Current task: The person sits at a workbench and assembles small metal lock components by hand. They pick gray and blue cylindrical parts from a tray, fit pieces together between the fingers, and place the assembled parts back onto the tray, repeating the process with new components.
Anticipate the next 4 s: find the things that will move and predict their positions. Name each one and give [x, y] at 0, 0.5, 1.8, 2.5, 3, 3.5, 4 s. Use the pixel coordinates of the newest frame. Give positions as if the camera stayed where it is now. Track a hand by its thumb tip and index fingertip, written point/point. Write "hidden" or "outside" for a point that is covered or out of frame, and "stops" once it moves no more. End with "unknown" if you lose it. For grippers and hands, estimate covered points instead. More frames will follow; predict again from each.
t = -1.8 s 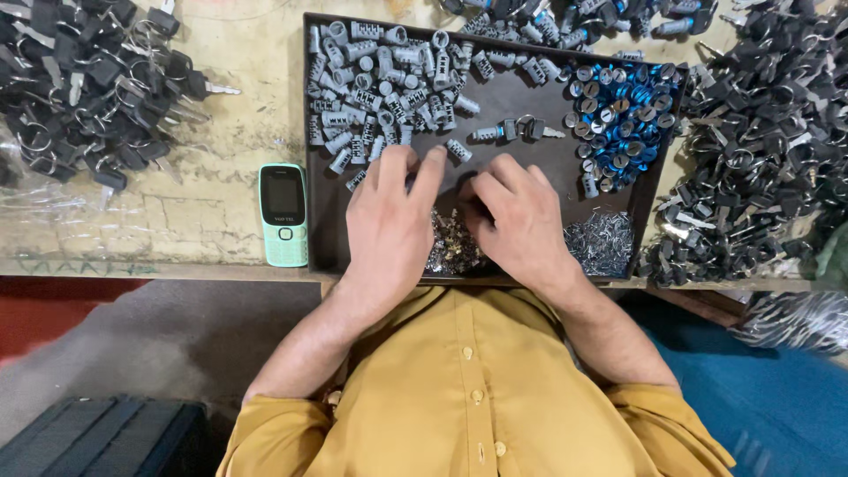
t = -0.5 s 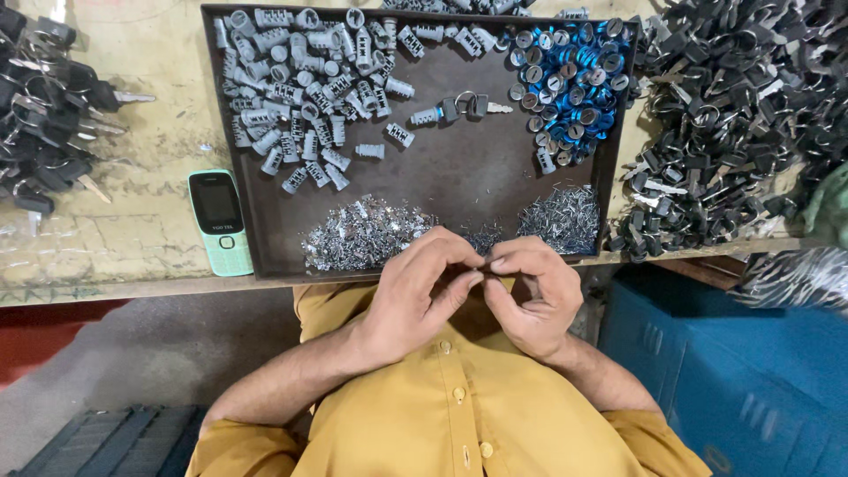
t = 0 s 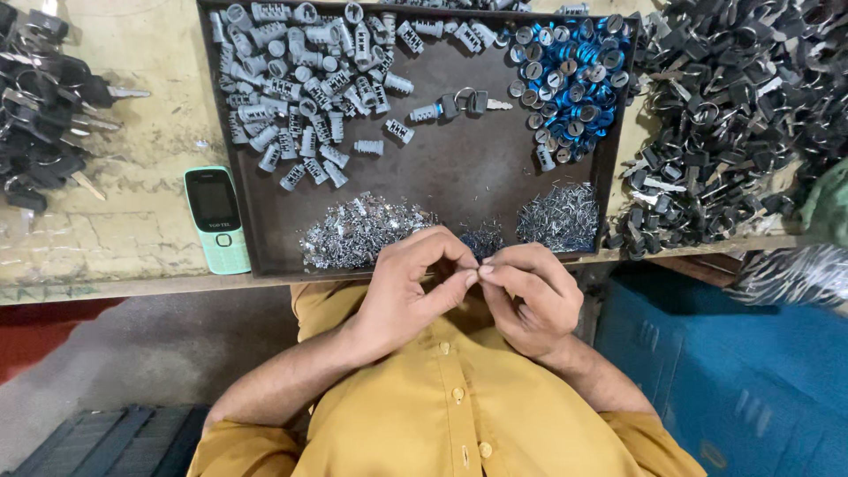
left hand: [472, 276]/[468, 267] [404, 260]/[395, 257] [337, 294]/[346, 299] [373, 274]/[371, 282] [497, 245]/[490, 250] [506, 267]/[495, 269] [503, 259]/[492, 262]
right hand: [481, 271]/[490, 266] [443, 237]/[452, 217] [364, 289]/[365, 288] [405, 268]/[404, 256] [613, 236]/[618, 226] [609, 220]/[623, 224] [613, 227]/[621, 218]

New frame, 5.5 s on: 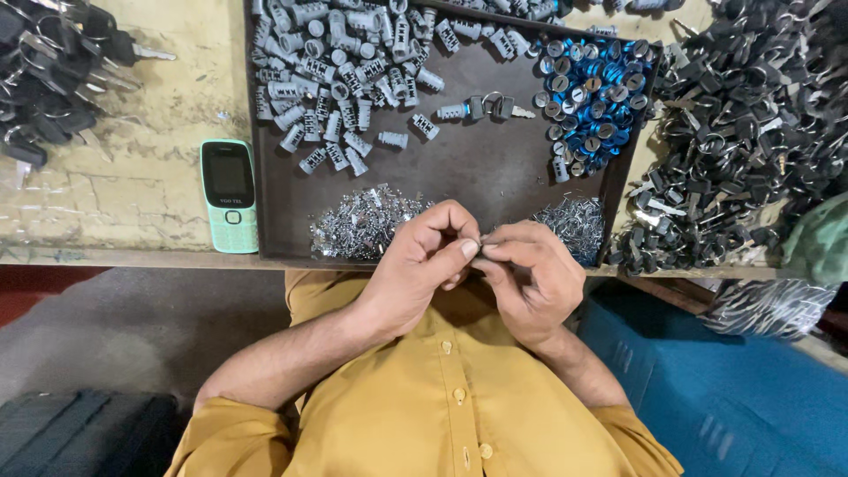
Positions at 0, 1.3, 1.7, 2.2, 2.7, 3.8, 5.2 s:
gray slotted lock cylinder: [560, 170] [530, 162] [516, 154] [490, 241] [484, 253] [470, 238] [471, 240]
left hand: [474, 246]/[470, 248] [488, 250]/[481, 256] [498, 257]/[490, 260] [485, 243]/[475, 248] [475, 268]/[460, 266] [460, 243]/[466, 228] [480, 249]/[470, 238]
right hand: [475, 252]/[496, 246] [569, 184]/[578, 166] [547, 169]/[556, 142] [503, 240]/[500, 221] [495, 257]/[494, 245] [455, 238]/[484, 219] [494, 244]/[493, 226]

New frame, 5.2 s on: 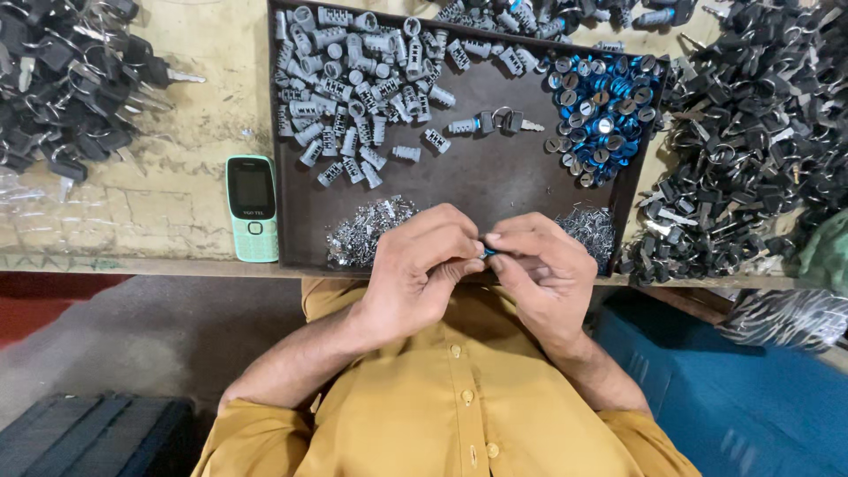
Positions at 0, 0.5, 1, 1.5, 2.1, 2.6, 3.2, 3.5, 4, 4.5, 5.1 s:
gray slotted lock cylinder: [480, 249] [461, 245] [442, 240] [422, 235] [429, 241] [436, 247] [462, 280] [452, 279] [446, 279] [455, 282] hidden
black keys on ring with lock cylinder: [497, 122] [497, 122] [490, 146] [462, 251] [485, 260] [502, 231] [500, 274] [497, 277] [496, 278] [497, 279] [483, 282]
blue lock cap: [489, 248] [452, 232] [413, 215] [432, 236] [470, 274] [451, 246] [474, 283] [462, 279] [457, 280] [466, 284] [474, 300]
left hand: [481, 262]/[470, 252] [469, 238]/[472, 223] [412, 226]/[415, 210] [436, 244]/[438, 224] [464, 282]/[475, 260] [454, 257]/[450, 237] [455, 269]/[476, 274] [450, 264]/[467, 270] [445, 265]/[461, 273] [454, 270]/[467, 274] [464, 302]/[466, 287]
right hand: [496, 258]/[494, 241] [459, 260]/[464, 212] [498, 133]/[494, 112] [477, 259]/[468, 241] [490, 277]/[496, 228] [512, 240]/[487, 216] [450, 293]/[483, 267] [440, 289]/[468, 260] [433, 291]/[461, 251] [434, 299]/[482, 268] [469, 302]/[470, 239]

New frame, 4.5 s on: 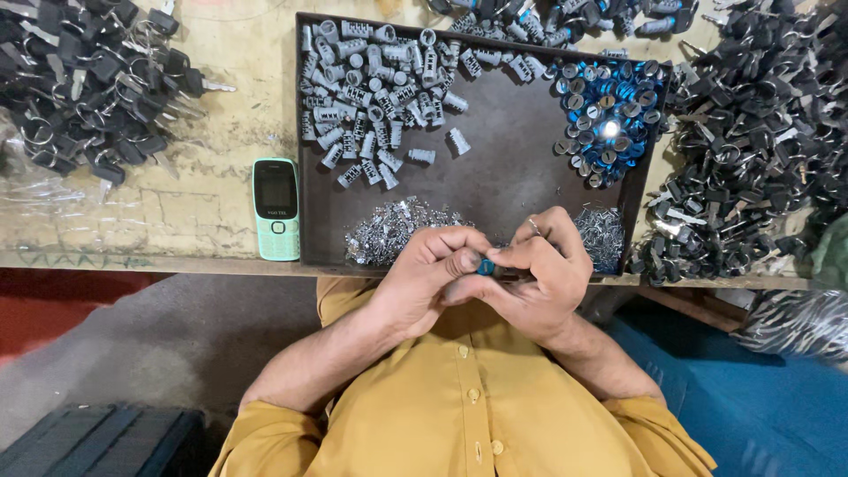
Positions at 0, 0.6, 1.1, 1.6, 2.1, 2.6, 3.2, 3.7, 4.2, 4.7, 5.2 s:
blue lock cap: [485, 266] [494, 280] [493, 296] hidden hidden hidden hidden hidden hidden hidden hidden
left hand: [474, 253]/[486, 259] [484, 283]/[486, 267] [445, 269]/[427, 231] [420, 258]/[419, 249] [384, 291]/[389, 282] [443, 347]/[436, 336] [501, 258]/[497, 259] [494, 226]/[486, 228] [516, 223]/[511, 226] stops
right hand: [455, 282]/[501, 250] [489, 282]/[490, 222] [498, 301]/[489, 283] [450, 276]/[449, 250] [439, 290]/[429, 281] [461, 337]/[457, 327] [533, 242]/[550, 221] [561, 178]/[568, 169] [544, 220]/[544, 218] [531, 223]/[544, 217] [538, 226]/[540, 219]

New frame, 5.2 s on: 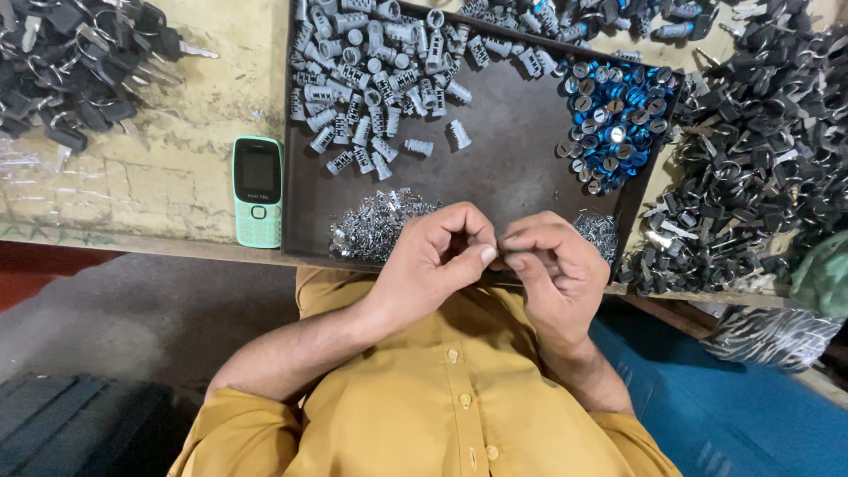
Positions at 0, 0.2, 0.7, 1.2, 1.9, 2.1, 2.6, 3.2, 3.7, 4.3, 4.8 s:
gray slotted lock cylinder: [458, 134] [458, 134] [458, 134] [458, 134] [458, 134] [458, 134] [458, 134] [458, 134] [458, 134] [458, 196] [482, 249]
left hand: [491, 252]/[482, 255] [490, 252]/[483, 255] [494, 247]/[490, 248] [515, 280]/[509, 281] [509, 270]/[501, 273] [486, 252]/[482, 258] [474, 254]/[467, 258] [464, 256]/[459, 256] [419, 220]/[414, 224] [397, 215]/[389, 220] [463, 247]/[455, 248]
right hand: [511, 251]/[514, 244] [507, 248]/[512, 237] [586, 258]/[592, 244] [622, 264]/[630, 256] [605, 237]/[596, 243] [504, 256]/[514, 255] [483, 256]/[499, 254] [475, 254]/[491, 249] [440, 211]/[450, 194] [428, 198]/[431, 173] [483, 247]/[483, 229]

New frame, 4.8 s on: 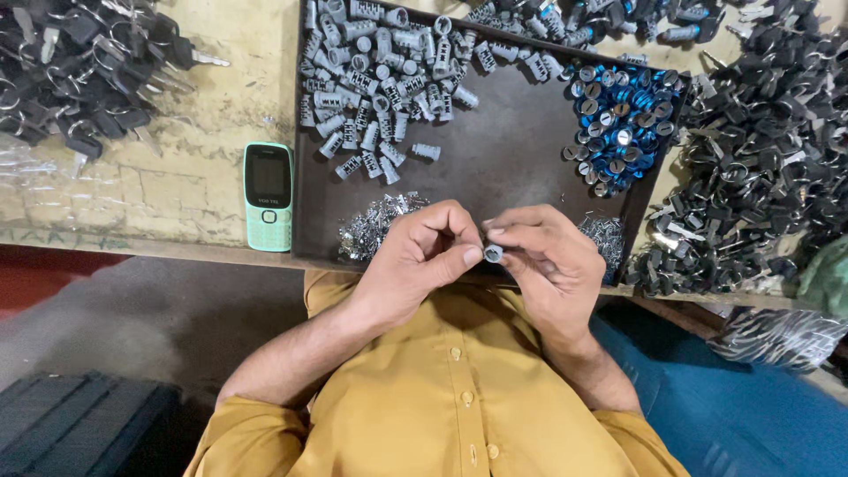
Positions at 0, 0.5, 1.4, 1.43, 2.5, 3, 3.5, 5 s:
blue lock cap: hidden hidden hidden hidden [515, 242] [514, 249] [488, 257] [523, 247]
left hand: [476, 253]/[468, 255] [487, 272]/[469, 271] [485, 268]/[494, 259] [486, 267]/[493, 257] [501, 260]/[501, 251] [502, 267]/[495, 258] [492, 265]/[484, 197] [524, 255]/[525, 246]
right hand: [496, 253]/[496, 236] [511, 261]/[497, 248] [494, 269]/[505, 242] [492, 269]/[507, 241] [516, 258]/[523, 225] [517, 264]/[521, 244] [484, 311]/[493, 255] [795, 177]/[820, 142]

